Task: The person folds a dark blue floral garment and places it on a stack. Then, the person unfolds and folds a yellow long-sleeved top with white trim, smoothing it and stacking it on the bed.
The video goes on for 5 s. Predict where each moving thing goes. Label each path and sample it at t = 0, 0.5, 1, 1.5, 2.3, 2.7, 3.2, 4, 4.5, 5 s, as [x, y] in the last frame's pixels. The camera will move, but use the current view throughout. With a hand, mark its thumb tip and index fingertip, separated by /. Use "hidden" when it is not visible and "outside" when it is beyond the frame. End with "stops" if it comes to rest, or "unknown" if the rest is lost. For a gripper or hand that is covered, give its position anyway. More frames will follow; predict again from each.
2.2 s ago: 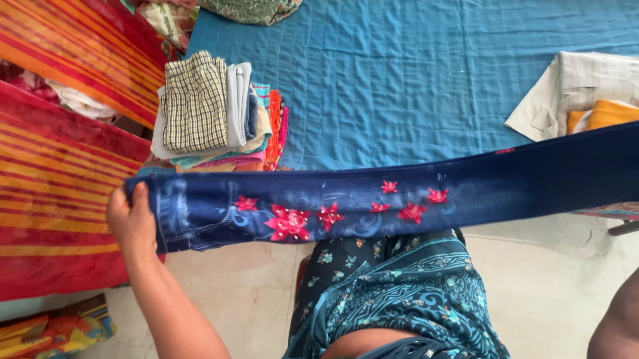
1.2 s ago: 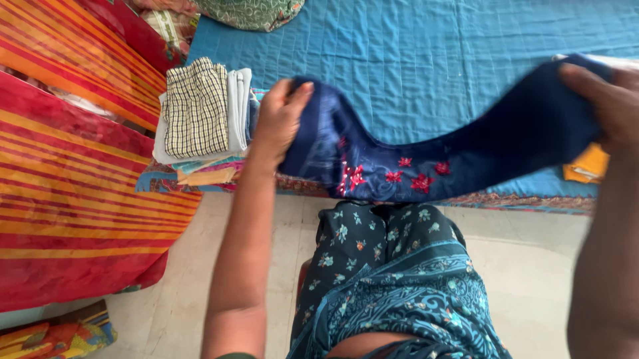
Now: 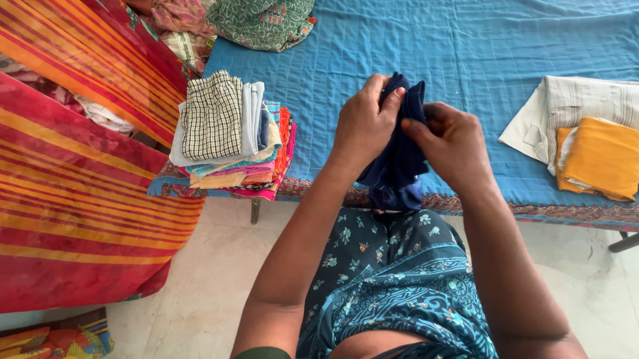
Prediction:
dark blue floral leggings: [397, 145] [397, 141] [435, 111] [453, 101] [396, 123] [398, 165] [397, 157] [392, 161] [392, 165] [410, 164]
left hand: [402, 89]/[394, 86] [408, 122]/[401, 64] [432, 22]/[434, 23] [453, 10]/[453, 14] [306, 115]/[301, 93] [313, 168]/[310, 153] [324, 154]/[319, 141] [343, 173]/[329, 161] [343, 172]/[332, 159] [355, 176]/[343, 157]
right hand: [411, 123]/[411, 118] [474, 103]/[445, 107] [463, 185]/[456, 179] [432, 192]/[428, 179] [467, 154]/[466, 141] [456, 176]/[456, 166] [454, 174]/[458, 174] [476, 160]/[483, 159] [464, 151]/[470, 158] [486, 155]/[493, 157]

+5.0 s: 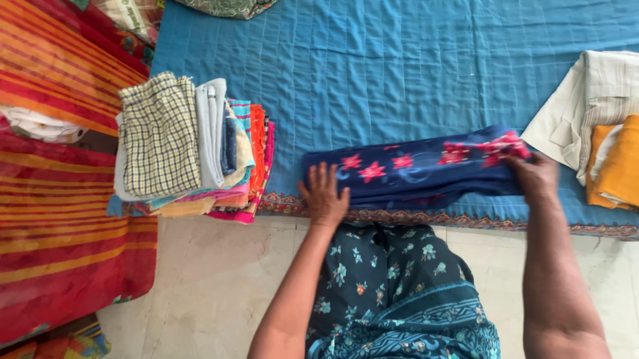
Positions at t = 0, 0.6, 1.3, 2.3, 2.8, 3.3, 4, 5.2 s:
dark blue floral leggings: [414, 172] [384, 168] [389, 173] [377, 179] [370, 175] [379, 180] stops
left hand: [349, 190]/[335, 166] [369, 163]/[382, 167] [378, 161]/[377, 151] [332, 180]/[331, 173] [362, 172]/[354, 150] [357, 173]/[338, 153] [350, 177]/[339, 158] [344, 172]/[330, 175]
right hand: [506, 159]/[513, 159] [410, 179]/[408, 164] [392, 192]/[393, 170] [382, 208]/[389, 190] [365, 178]/[374, 156] [404, 167]/[420, 149] [396, 167]/[411, 147] [412, 174]/[427, 171]

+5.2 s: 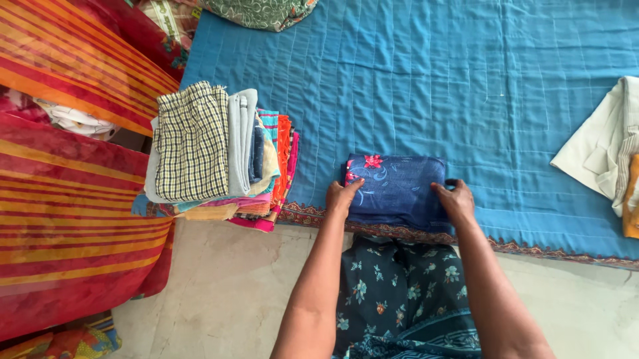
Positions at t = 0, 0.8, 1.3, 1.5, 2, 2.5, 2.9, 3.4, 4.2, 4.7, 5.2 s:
dark blue floral leggings: [396, 191] [394, 214] [155, 85] [202, 128] [189, 128] [192, 124] [185, 124] [190, 132] [176, 132] stops
yellow long-sleeved top with white trim: [631, 197] [631, 197] [631, 197] [631, 197] [631, 197] [631, 197] [631, 197] [631, 197] [631, 197] [631, 197] outside
left hand: [363, 180]/[349, 183] [362, 204]/[368, 199] [131, 123]/[140, 107] [194, 152]/[196, 148] [181, 152]/[141, 158] [232, 175]/[206, 139] [192, 179]/[189, 158] [230, 157]/[203, 132] [311, 180]/[305, 171] [394, 231]/[396, 225] [391, 227]/[393, 223]
right hand: [433, 185]/[449, 182] [439, 218]/[434, 209] [459, 226]/[455, 218] [455, 231]/[451, 224] [452, 232]/[448, 225] [453, 233]/[449, 226] [454, 233]/[450, 225] [453, 234]/[449, 226] [447, 236]/[444, 228] [561, 231]/[559, 224] [613, 203]/outside

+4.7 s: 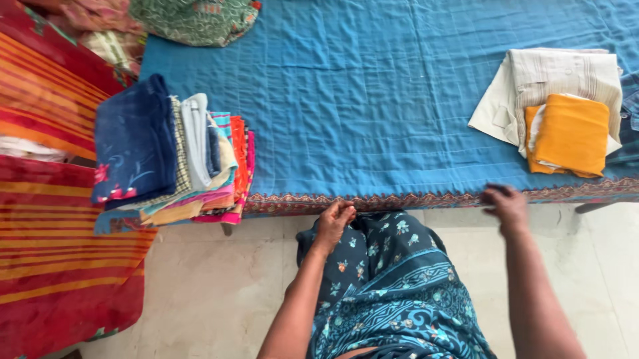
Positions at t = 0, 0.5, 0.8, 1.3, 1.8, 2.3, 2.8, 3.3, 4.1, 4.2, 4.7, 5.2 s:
yellow long-sleeved top with white trim: [569, 136] [548, 119] [550, 120] [391, 182] [319, 249] [341, 236] [357, 230] [340, 237] [376, 165] [378, 166] [374, 165] [373, 161]
left hand: [352, 208]/[353, 204] [348, 205]/[350, 203] [347, 205]/[350, 202] [351, 196]/[367, 192] [320, 202]/[347, 186] [284, 207]/[316, 187] [308, 220]/[330, 211] [292, 208]/[318, 193] [310, 175]/[311, 172] [320, 178]/[321, 174] [328, 185]/[317, 168] [280, 137]/[284, 141]
right hand: [487, 187]/[486, 182] [524, 160]/[567, 135] [547, 151]/[559, 141] [439, 203]/[436, 188] [348, 239]/[354, 198] [430, 200]/[419, 178] [438, 205]/[424, 179] [411, 203]/[381, 205] [443, 175]/[454, 154] [419, 175]/[424, 158] [358, 181]/[357, 167] [467, 167]/[473, 160]

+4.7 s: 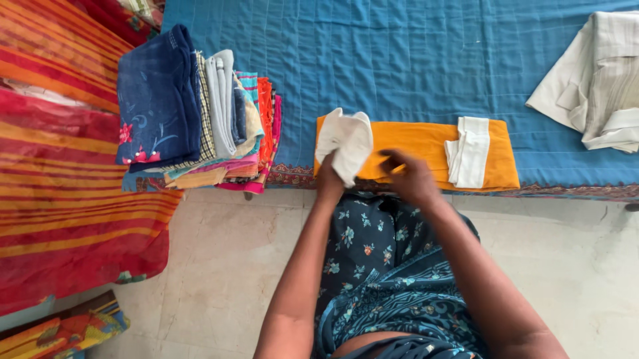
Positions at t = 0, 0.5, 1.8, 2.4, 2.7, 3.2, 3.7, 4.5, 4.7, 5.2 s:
yellow long-sleeved top with white trim: [416, 153] [412, 151] [401, 111] [425, 123] [412, 125] [395, 123] [390, 130] [383, 122] [382, 123] [383, 116]
left hand: [355, 164]/[344, 145] [306, 107]/[310, 110] [386, 217]/[394, 207] [366, 205]/[377, 200] [340, 190]/[348, 185] [350, 207]/[327, 189] [341, 203]/[331, 201] [289, 190]/[303, 182] [289, 192]/[306, 180] [281, 167]/[305, 152]
right hand: [391, 165]/[391, 148] [518, 157]/[525, 149] [405, 183]/[408, 150] [505, 198]/[505, 197] [543, 166]/[539, 159] [572, 179]/[585, 168] [495, 20]/[495, 7] [607, 151]/[603, 147] [527, 158]/[526, 162] [395, 194]/[392, 191]

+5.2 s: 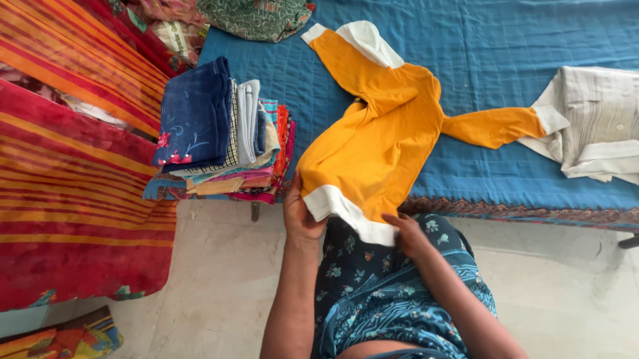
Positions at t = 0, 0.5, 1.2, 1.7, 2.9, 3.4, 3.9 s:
yellow long-sleeved top with white trim: [381, 140] [436, 186] [418, 183] [399, 181] [401, 186] [392, 196] [390, 186]
left hand: [295, 173]/[316, 162] [347, 274]/[341, 284] [369, 143]/[368, 142] [325, 171]/[318, 170] [326, 274]/[331, 253] [308, 269]/[302, 248] [371, 267]/[365, 247]
right hand: [392, 211]/[389, 210] [542, 248]/[543, 231] [435, 236]/[433, 229] [446, 234]/[445, 227] [520, 273]/[516, 267] [510, 270]/[505, 265] [495, 148]/[502, 147]

